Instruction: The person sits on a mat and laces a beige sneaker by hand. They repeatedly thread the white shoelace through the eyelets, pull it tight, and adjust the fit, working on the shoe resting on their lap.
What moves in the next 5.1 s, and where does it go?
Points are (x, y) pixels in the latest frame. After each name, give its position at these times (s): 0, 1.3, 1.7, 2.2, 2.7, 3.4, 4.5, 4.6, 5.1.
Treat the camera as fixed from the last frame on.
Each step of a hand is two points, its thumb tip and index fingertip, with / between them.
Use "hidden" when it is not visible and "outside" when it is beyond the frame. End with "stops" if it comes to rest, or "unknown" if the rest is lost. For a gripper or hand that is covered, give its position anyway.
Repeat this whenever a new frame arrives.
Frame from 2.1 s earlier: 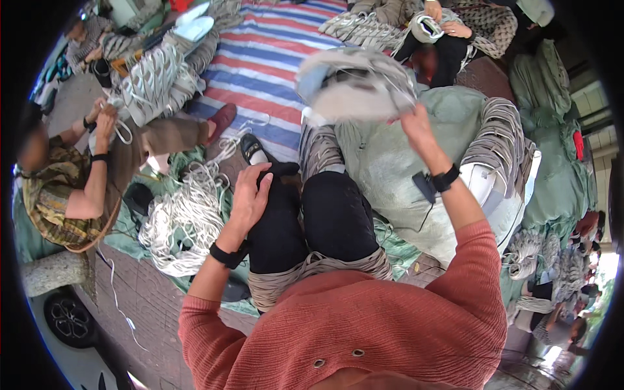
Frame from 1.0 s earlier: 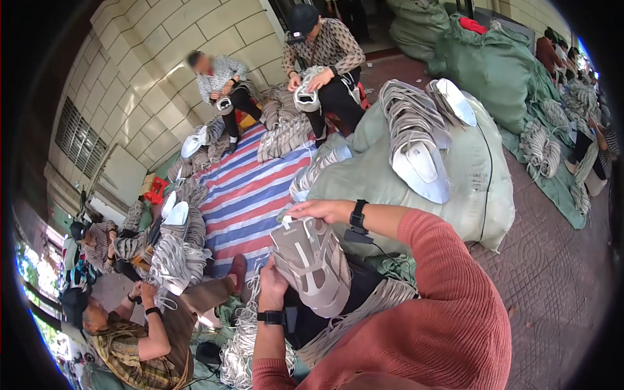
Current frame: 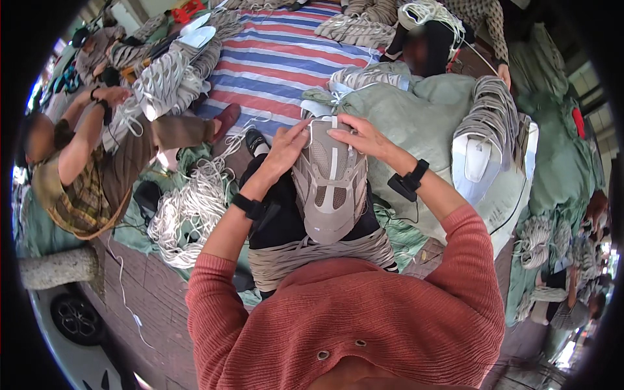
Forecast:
beige sneaker upper: (330, 179) (331, 188) (330, 187) (345, 184) (342, 177) (348, 184) stops
flat beige shoelace: hidden hidden hidden hidden (325, 232) (345, 166) (351, 143) (353, 145) (379, 155)
left hand: (308, 133)/(307, 120) (323, 159)/(314, 131) (326, 190)/(309, 156) (349, 197)/(336, 162) (330, 250)/(328, 239) (270, 158)/(266, 169) (353, 144)/(346, 150) (341, 144)/(336, 152) (298, 158)/(297, 164)
right hand: (332, 134)/(333, 128) (338, 127)/(332, 127) (314, 135)/(309, 130) (337, 141)/(331, 139) (337, 141)/(338, 129) (406, 172)/(402, 186) (357, 155)/(344, 154) (370, 154)/(362, 159) (440, 164)/(439, 165)

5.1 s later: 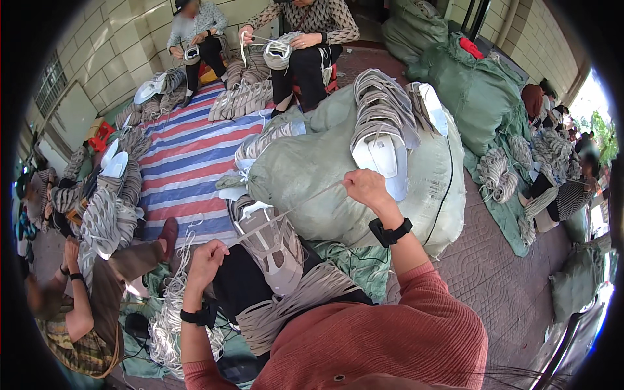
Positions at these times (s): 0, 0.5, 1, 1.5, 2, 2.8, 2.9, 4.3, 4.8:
flat beige shoelace: (288, 212) (268, 236) (272, 246) (275, 249) (271, 252) (273, 248) (272, 249) (287, 240) (281, 243)
left hand: (225, 249)/(227, 254) (267, 238)/(265, 238) (251, 248)/(240, 238) (264, 252)/(243, 239) (265, 255)/(242, 239) (261, 251)/(260, 249) (262, 250)/(260, 248) unknown
right hand: (348, 184)/(349, 185) (264, 233)/(260, 232) (278, 239)/(276, 238) (281, 240)/(280, 238) (277, 244)/(276, 241) (280, 243)/(276, 242) (280, 243)/(277, 242) (294, 231)/(291, 232) (287, 235)/(285, 235)

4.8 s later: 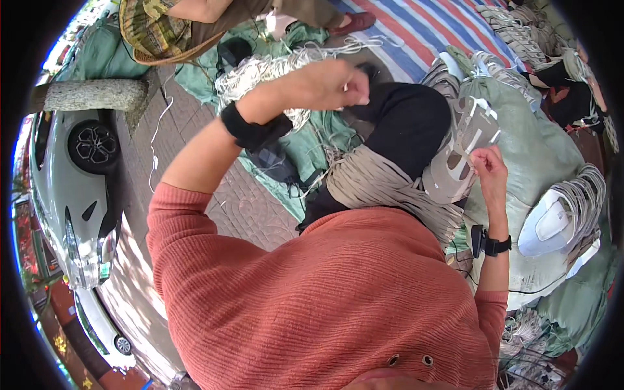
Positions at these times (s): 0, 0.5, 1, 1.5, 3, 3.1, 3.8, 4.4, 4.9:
flat beige shoelace: (462, 154) (465, 157) (462, 158) (453, 146) (446, 122) (446, 123) (420, 133) (468, 127) (491, 105)
left hand: (357, 101)/(354, 95) (358, 160)/(367, 157) (294, 194)/(296, 197) (444, 135)/(449, 129) (406, 46)/(405, 53) (407, 44)/(404, 51) (269, 38)/(274, 33) (472, 74)/(474, 77) (379, 32)/(377, 32)
right hand: (474, 158)/(473, 156) (477, 163)/(476, 161) (474, 165)/(474, 162) (462, 152)/(465, 149) (461, 169)/(466, 169) (462, 170)/(467, 169) (578, 174)/(577, 171) (512, 131)/(517, 127) (586, 219)/(585, 211)

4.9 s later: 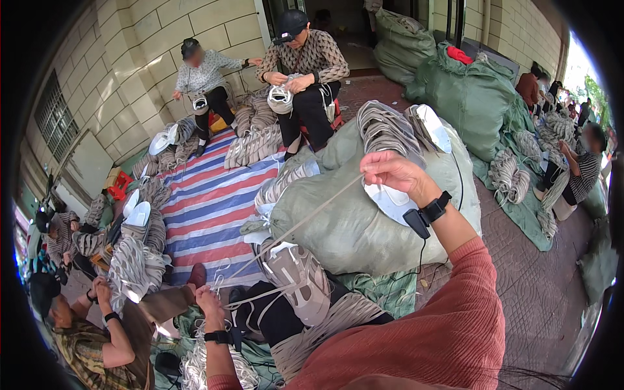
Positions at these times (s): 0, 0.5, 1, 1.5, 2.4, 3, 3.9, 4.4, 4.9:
flat beige shoelace: (271, 248) (268, 292) (263, 260) (269, 265) (237, 242) (239, 255) (249, 221) (268, 219) (229, 211)
left hand: (206, 285)/(205, 286) (215, 274)/(216, 275) (242, 236)/(241, 233) (248, 237)/(251, 234) (225, 254)/(233, 266) (227, 230)/(235, 237) (292, 280)/(286, 280) (297, 285)/(283, 276) (306, 281)/(294, 267)
right hand: (368, 169)/(362, 168) (341, 159)/(329, 156) (252, 232)/(247, 228) (254, 233)/(248, 231) (305, 84)/(298, 85) (238, 221)/(254, 235) (202, 156)/(211, 173) unknown

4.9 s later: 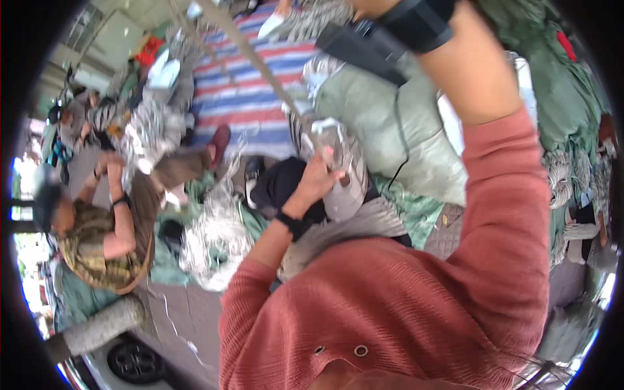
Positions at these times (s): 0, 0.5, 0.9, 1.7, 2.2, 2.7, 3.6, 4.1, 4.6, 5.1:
flat beige shoelace: (268, 76) (301, 41) (346, 168) (307, 198) (308, 199) (322, 173) (323, 179) (321, 175) (324, 176) (335, 148)
left hand: (338, 173)/(329, 154) (243, 140)/(244, 142) (169, 246)/(170, 250) (291, 202)/(293, 204) (268, 240)/(267, 237) (308, 174)/(310, 173) (317, 180)/(319, 178) (318, 182)/(316, 169) (318, 180)/(310, 172) (316, 179)/(309, 164)

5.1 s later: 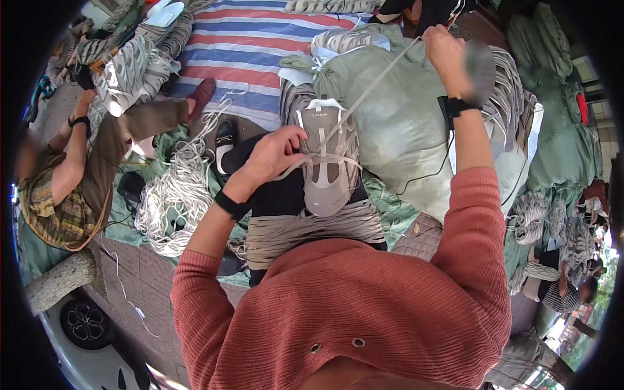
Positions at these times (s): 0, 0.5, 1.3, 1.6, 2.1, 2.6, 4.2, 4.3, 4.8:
flat beige shoelace: (336, 132) (324, 157) (329, 151) (328, 154) (333, 159) (334, 156) (332, 154) (331, 153) (322, 153)
left hand: (306, 160)/(303, 142) (307, 160)/(301, 157) (307, 166)/(303, 155) (306, 161)/(303, 152) (312, 151)/(307, 144) (300, 137)/(300, 141) (321, 148)/(321, 142) (321, 149)/(320, 143) (318, 148)/(312, 146)
right hand: (423, 36)/(421, 32) (330, 146)/(328, 142) (344, 114)/(338, 108) (331, 129)/(332, 125) (361, 144)/(358, 163) (390, 153)/(390, 156) (346, 160)/(344, 160) (340, 162)/(339, 162) (332, 161)/(335, 163)

